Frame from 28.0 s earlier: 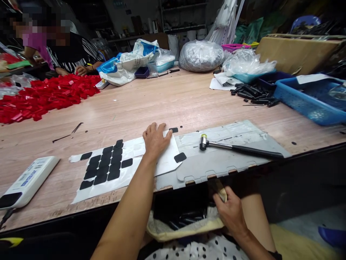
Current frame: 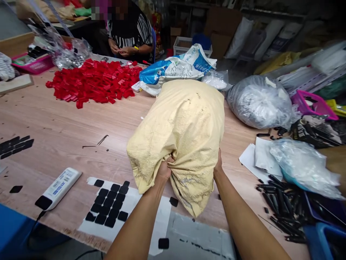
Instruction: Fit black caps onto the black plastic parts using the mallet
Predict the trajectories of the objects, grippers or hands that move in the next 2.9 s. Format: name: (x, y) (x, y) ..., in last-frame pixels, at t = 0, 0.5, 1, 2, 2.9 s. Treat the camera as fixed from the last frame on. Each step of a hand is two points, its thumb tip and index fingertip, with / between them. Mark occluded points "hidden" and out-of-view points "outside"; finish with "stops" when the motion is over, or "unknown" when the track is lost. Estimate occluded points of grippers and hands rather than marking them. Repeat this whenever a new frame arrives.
yellow woven sack of black plastic parts: (181, 137) (178, 140) (175, 143) (176, 145) (177, 137)
right hand: (217, 145)/(208, 146) (215, 158)/(212, 159) (214, 184)/(218, 176) (152, 241)/(145, 228) (147, 248)/(140, 240)

